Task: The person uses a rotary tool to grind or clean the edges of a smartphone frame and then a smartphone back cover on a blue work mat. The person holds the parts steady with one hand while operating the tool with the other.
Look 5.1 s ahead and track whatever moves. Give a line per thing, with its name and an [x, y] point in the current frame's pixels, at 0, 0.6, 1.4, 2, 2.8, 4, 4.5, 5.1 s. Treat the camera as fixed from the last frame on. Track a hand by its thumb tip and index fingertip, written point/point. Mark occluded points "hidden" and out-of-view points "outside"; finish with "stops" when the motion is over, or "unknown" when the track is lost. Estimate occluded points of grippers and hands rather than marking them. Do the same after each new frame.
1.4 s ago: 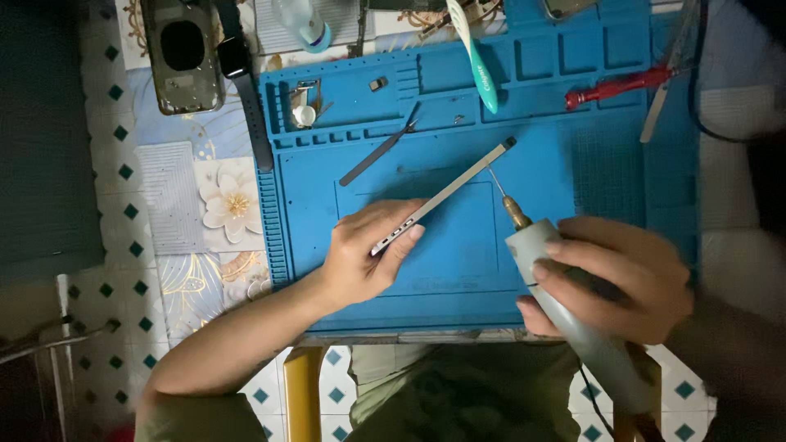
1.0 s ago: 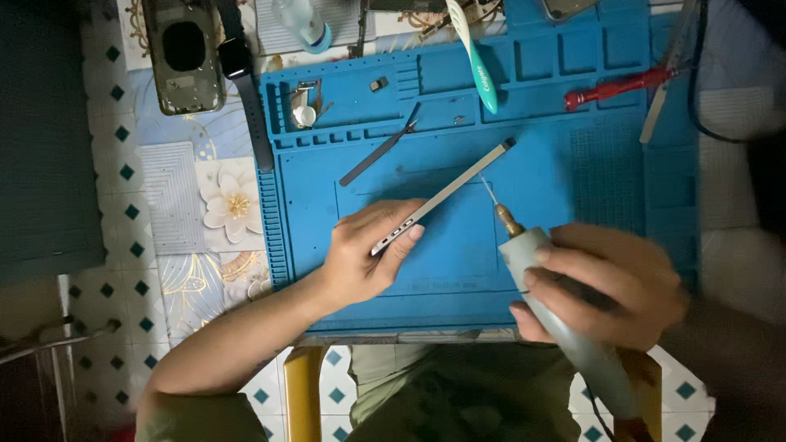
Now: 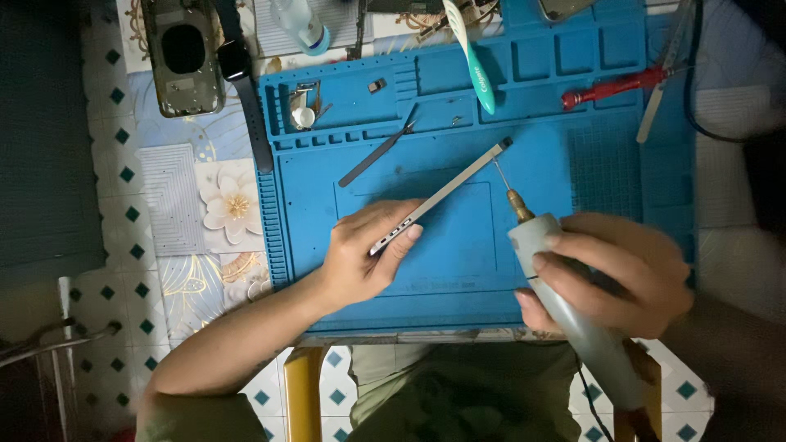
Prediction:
silver smartphone frame: [442, 194] [442, 193] [443, 197] [444, 200] [443, 198] [443, 174] [467, 226] [461, 201]
grey rotary tool: [572, 301] [574, 300] [563, 310] [514, 345] [517, 336] [579, 253] [582, 356] [568, 356]
left hand: [416, 231]/[424, 205] [416, 232]/[424, 206] [418, 231]/[426, 206] [419, 236]/[429, 213] [418, 236]/[428, 210] [442, 192]/[446, 184] [468, 249]/[468, 233] [444, 273]/[444, 258]
right hand: [522, 285]/[538, 267] [526, 289]/[541, 267] [514, 304]/[529, 281] [471, 341]/[480, 328] [477, 337]/[486, 318] [531, 238]/[581, 232] [535, 355]/[577, 382] [524, 364]/[564, 374]

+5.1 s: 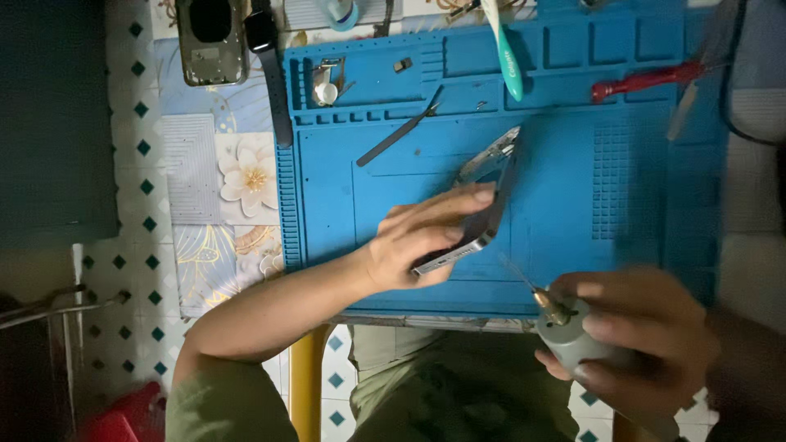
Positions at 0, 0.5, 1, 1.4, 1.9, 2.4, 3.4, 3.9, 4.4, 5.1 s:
silver smartphone frame: [485, 182] [491, 185] [496, 191] [513, 183] [518, 172] stops
grey rotary tool: [582, 345] [580, 342] [580, 353] [584, 342] [578, 336] [575, 337] stops
left hand: [462, 254]/[464, 238] [488, 255]/[490, 237] [477, 248]/[484, 229] [478, 243]/[497, 230] [489, 249]/[507, 215] [479, 236]/[500, 213] [476, 234]/[497, 212] [476, 235]/[503, 212] [473, 238]/[500, 211] [478, 234]/[493, 214]
right hand: [534, 352]/[579, 361] [541, 355]/[580, 358] [537, 365]/[577, 370] [539, 343]/[579, 350] [540, 356]/[565, 349] [530, 354]/[564, 347] [531, 356]/[562, 350] [528, 348]/[560, 349] [526, 347]/[557, 350] [531, 352]/[562, 347]

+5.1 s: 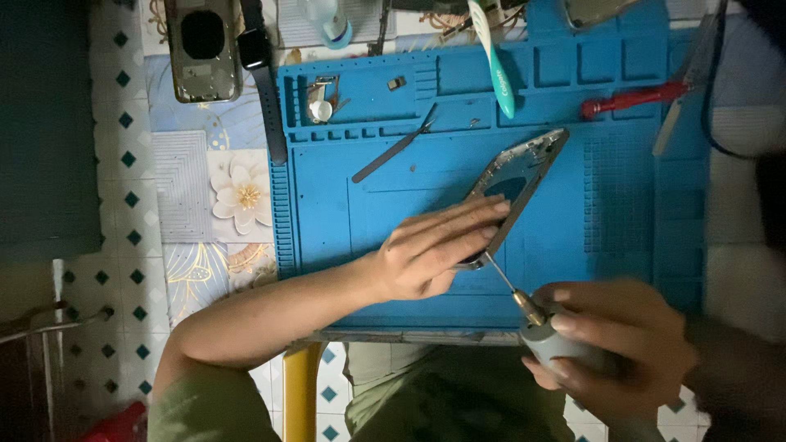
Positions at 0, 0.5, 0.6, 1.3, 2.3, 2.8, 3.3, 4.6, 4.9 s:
right hand: [526, 367]/[558, 364] [526, 363]/[558, 354] [520, 361]/[555, 360] [527, 365]/[552, 358] [533, 360]/[559, 323] [522, 363]/[552, 358] [520, 357]/[550, 357] [528, 348]/[553, 355] [516, 358]/[552, 358]

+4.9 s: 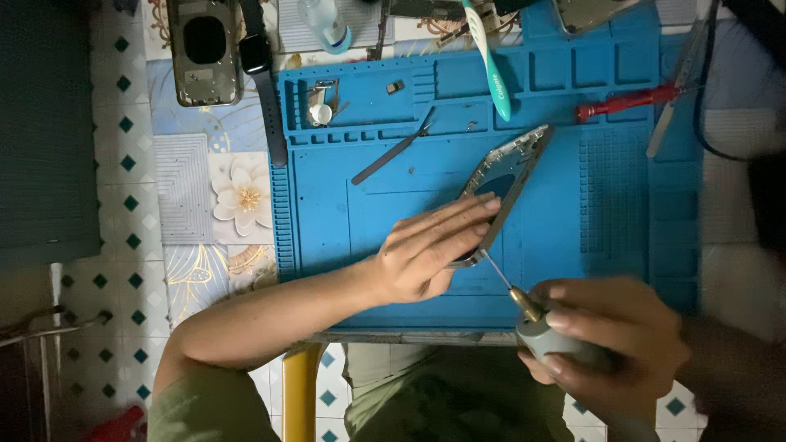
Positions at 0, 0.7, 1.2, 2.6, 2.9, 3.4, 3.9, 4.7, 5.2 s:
right hand: [513, 358]/[549, 357] [517, 354]/[547, 363] [511, 360]/[546, 361] [515, 354]/[550, 361] [517, 353]/[545, 354] [530, 345]/[556, 312] [513, 354]/[546, 358] [519, 347]/[548, 358] [515, 357]/[548, 362]

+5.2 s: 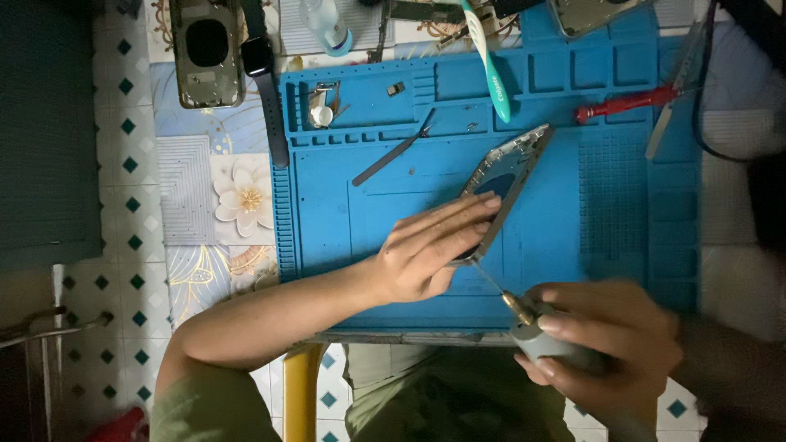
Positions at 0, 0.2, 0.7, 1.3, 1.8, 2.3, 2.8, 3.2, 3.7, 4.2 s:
right hand: [514, 358]/[547, 362] [517, 354]/[545, 359] [514, 354]/[544, 356] [529, 342]/[555, 317] [514, 355]/[539, 358] [510, 353]/[540, 360] [507, 355]/[537, 360] [512, 357]/[539, 364] [509, 349]/[542, 359] [514, 346]/[542, 354]

